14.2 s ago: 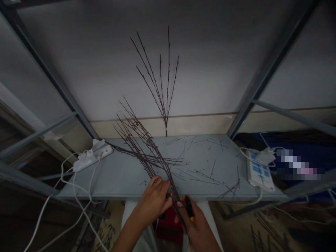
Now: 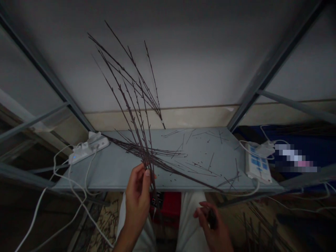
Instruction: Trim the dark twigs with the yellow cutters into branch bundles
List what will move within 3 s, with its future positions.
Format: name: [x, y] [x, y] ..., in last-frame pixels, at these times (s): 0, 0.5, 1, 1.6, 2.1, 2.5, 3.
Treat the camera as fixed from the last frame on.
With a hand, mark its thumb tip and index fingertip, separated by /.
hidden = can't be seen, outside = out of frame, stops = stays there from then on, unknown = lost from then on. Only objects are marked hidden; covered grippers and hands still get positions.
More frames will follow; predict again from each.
yellow and black cutters: [212, 218] [209, 220] [205, 223] [166, 222] [187, 219] [189, 218] [186, 218]
dark budded twig sprig: [140, 137] [136, 145] [132, 163] [142, 146] [160, 149] [164, 144] [165, 147]
left hand: [149, 172]/[149, 167] [147, 177]/[143, 172] [143, 190]/[138, 183] [147, 202]/[146, 194] [169, 189]/[168, 182] [172, 182]/[168, 174] [168, 181]/[164, 175]

